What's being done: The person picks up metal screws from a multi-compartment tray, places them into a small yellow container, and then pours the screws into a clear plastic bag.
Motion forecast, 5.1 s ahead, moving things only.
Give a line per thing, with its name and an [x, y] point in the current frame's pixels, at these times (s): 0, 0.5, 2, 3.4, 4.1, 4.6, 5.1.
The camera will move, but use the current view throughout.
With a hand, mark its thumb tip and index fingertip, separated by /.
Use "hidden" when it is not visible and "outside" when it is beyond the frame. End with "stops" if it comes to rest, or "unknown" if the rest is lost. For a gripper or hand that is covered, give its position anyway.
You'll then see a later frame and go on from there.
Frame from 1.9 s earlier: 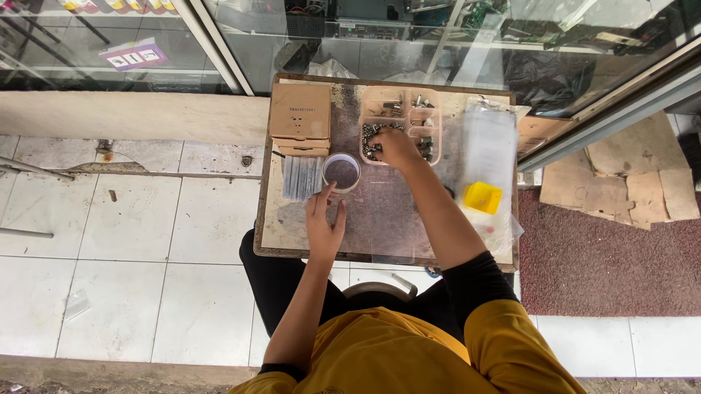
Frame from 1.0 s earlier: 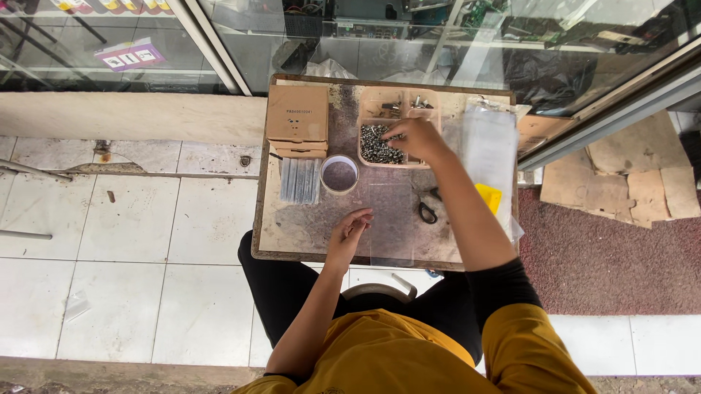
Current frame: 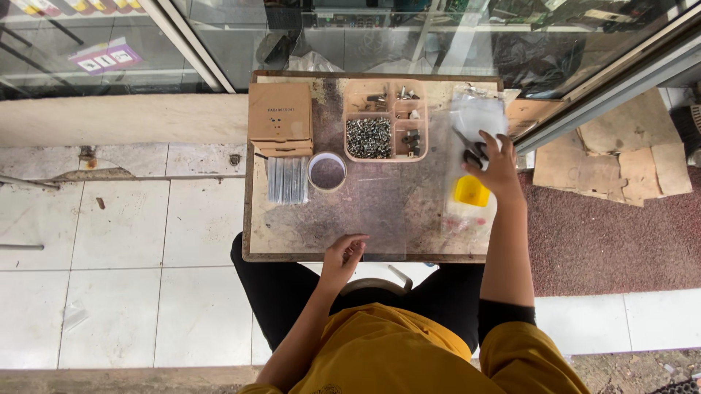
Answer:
small yellow container: [471, 192] [433, 200] [379, 211] stops
left hand: [363, 244]/[368, 236] [375, 249]/[376, 241] [343, 218]/[350, 204] [357, 232]/[360, 205] [355, 224]/[362, 208] [346, 224]/[351, 204] [350, 226]/[352, 203]
right hand: [463, 169]/[480, 133] [446, 195]/[440, 185] [367, 142]/[364, 139] [365, 233]/[364, 227] [360, 232]/[357, 228] [381, 216]/[379, 212] [353, 230]/[360, 220]

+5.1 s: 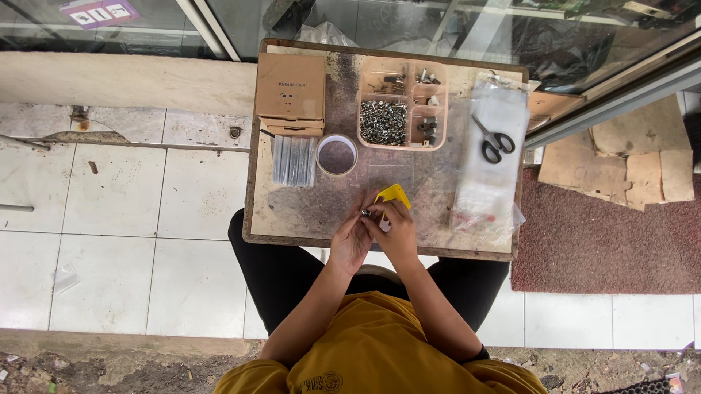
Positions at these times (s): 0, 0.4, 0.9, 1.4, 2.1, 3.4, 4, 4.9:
handful of metal screws: [365, 214] [362, 216] [359, 218] hidden hidden [390, 209] stops
left hand: [360, 214]/[363, 189] [358, 212]/[358, 194] [353, 212]/[362, 192] [371, 230]/[371, 200] [362, 211]/[365, 202] [359, 236]/[360, 189] [358, 231]/[361, 189] [325, 214]/[347, 190]
right hand: [364, 218]/[372, 209] [366, 216]/[362, 211] [393, 203]/[390, 198] [370, 216]/[365, 212] [389, 203]/[386, 199] [363, 232]/[356, 228] [386, 215]/[385, 205] [388, 120]/[382, 114]

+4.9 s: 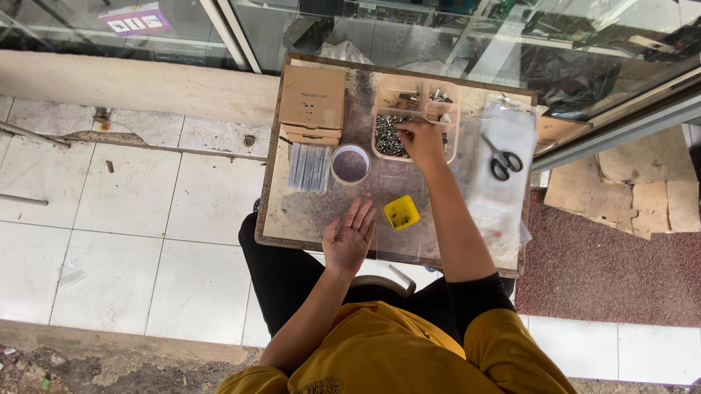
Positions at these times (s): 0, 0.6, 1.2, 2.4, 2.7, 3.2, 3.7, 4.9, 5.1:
handful of metal screws: hidden hidden hidden [368, 216] [372, 224] [361, 225] [366, 231] [359, 223] [364, 222]
left hand: [337, 218]/[359, 198] [333, 218]/[357, 199] [335, 217]/[359, 201] [363, 212]/[376, 185] [371, 214]/[380, 195] [351, 213]/[371, 197] [363, 218]/[373, 196] [353, 216]/[369, 193] [347, 213]/[371, 193]
right hand: [401, 133]/[395, 127] [387, 153]/[389, 135] [394, 136]/[390, 130] [369, 225]/[370, 207] [376, 222]/[376, 217] [404, 209]/[403, 204] [377, 229]/[374, 225] [409, 208]/[411, 201] [391, 230]/[387, 221]

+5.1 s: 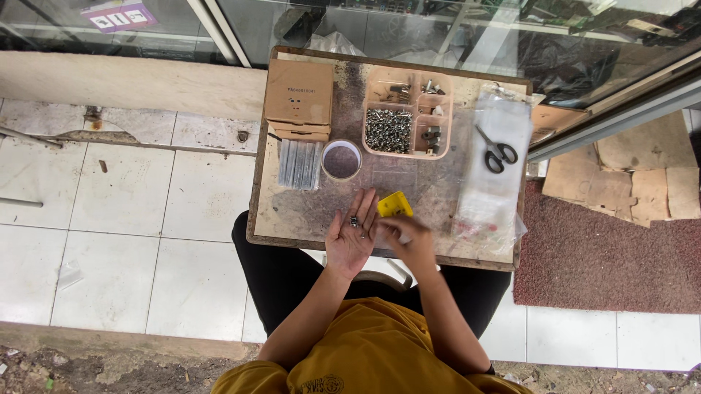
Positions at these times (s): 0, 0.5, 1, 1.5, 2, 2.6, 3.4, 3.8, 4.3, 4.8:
handful of metal screws: [355, 221] [356, 221] [357, 222] [362, 225] [366, 229] [364, 228] [362, 227] [364, 225] [367, 222] [370, 219]
left hand: [338, 212]/[362, 191] [362, 221]/[366, 194] [350, 216]/[364, 191] [365, 231]/[375, 198] [366, 222]/[376, 199] [368, 225]/[370, 199] [353, 221]/[373, 199] [367, 225]/[374, 204] [370, 222]/[373, 208] [366, 223]/[367, 204]
right hand: [382, 228]/[378, 220] [367, 228]/[367, 224] [397, 206]/[405, 197] [366, 228]/[367, 222] [371, 225]/[370, 221] [374, 225]/[375, 221] [362, 229]/[365, 222] [370, 224]/[372, 219] [375, 224]/[376, 220] [391, 211]/[386, 207]

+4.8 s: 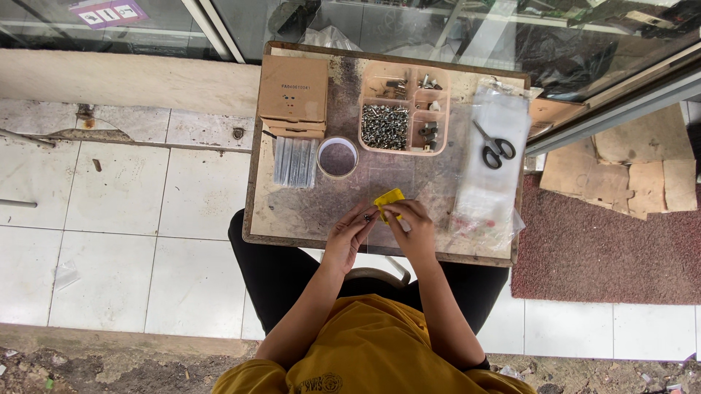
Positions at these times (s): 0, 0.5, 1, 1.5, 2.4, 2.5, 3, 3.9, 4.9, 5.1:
handful of metal screws: [368, 218] hidden hidden hidden [410, 210] [408, 210] hidden hidden [391, 214] [391, 214]
left hand: [364, 221]/[365, 203] [372, 229]/[369, 203] [366, 224]/[362, 205] [365, 223]/[363, 204] [389, 210]/[391, 198] [389, 208]/[392, 197] [396, 216]/[394, 206] [400, 203]/[416, 186] [380, 237]/[385, 239] [397, 272]/[401, 271]
right hand: [389, 210]/[384, 205] [374, 220]/[372, 217] [373, 219]/[367, 215] [375, 221]/[368, 216] [416, 211]/[415, 207] [414, 211]/[414, 205] [399, 218]/[404, 211] [414, 198]/[415, 191] [419, 216]/[420, 200] [411, 242]/[414, 218]

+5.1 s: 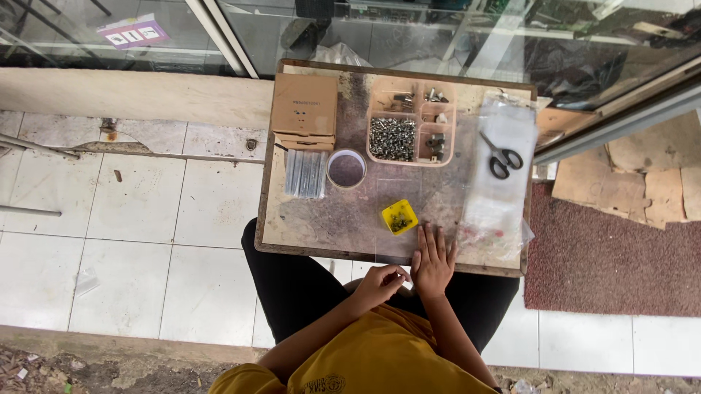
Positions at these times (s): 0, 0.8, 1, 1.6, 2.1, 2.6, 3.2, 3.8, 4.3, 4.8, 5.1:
handful of metal screws: hidden hidden hidden hidden [364, 210] [369, 230] [362, 230] [359, 234] [360, 238] stops
left hand: [403, 279]/[407, 279] [385, 272]/[392, 276] [382, 272]/[389, 277] [359, 241]/[380, 247] [360, 184]/[374, 168] [364, 209]/[377, 199] [354, 211]/[371, 196] [353, 213]/[372, 203] [356, 214]/[375, 203] [354, 216]/[374, 205] [358, 216]/[379, 207]
right hand: [416, 250]/[419, 226] [380, 156]/[381, 135] [377, 158]/[379, 138] [397, 124]/[398, 114] [364, 208]/[355, 201] [390, 211]/[375, 197] [412, 204]/[400, 199] [370, 223]/[367, 219] [371, 228]/[371, 221] [367, 231]/[363, 221] [366, 234]/[368, 230]

